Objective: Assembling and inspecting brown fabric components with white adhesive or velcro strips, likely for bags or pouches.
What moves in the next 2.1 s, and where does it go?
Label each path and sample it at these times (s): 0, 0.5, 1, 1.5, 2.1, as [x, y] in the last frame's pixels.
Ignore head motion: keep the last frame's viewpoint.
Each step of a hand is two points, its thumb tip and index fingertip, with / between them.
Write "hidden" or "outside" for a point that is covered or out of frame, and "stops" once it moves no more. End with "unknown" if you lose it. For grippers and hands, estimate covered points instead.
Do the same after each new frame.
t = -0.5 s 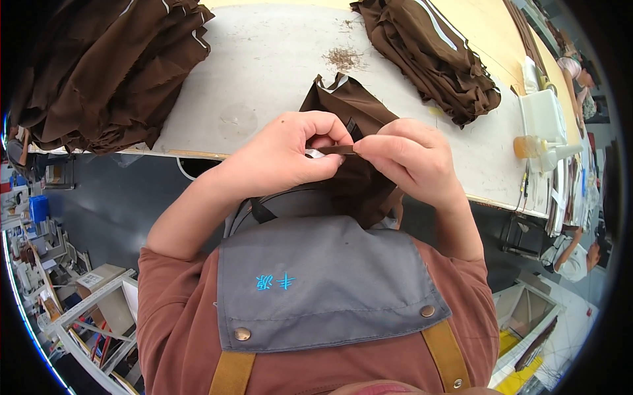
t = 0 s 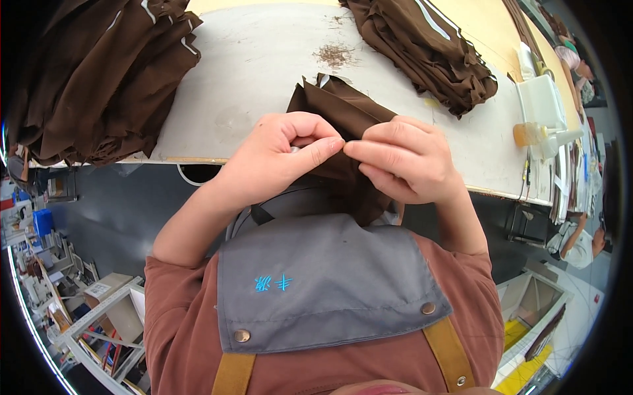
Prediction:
brown fabric piece with white strip: [344, 130] [349, 139] [352, 143] [348, 134] [336, 115]
left hand: [334, 150]/[336, 155] [339, 150]/[339, 152] [337, 153]/[339, 153] [316, 116]/[324, 158] [346, 26]/[348, 29]
right hand: [367, 155]/[358, 146] [365, 145]/[365, 141] [378, 142]/[364, 152] [350, 160]/[350, 155] [263, 240]/[264, 234]

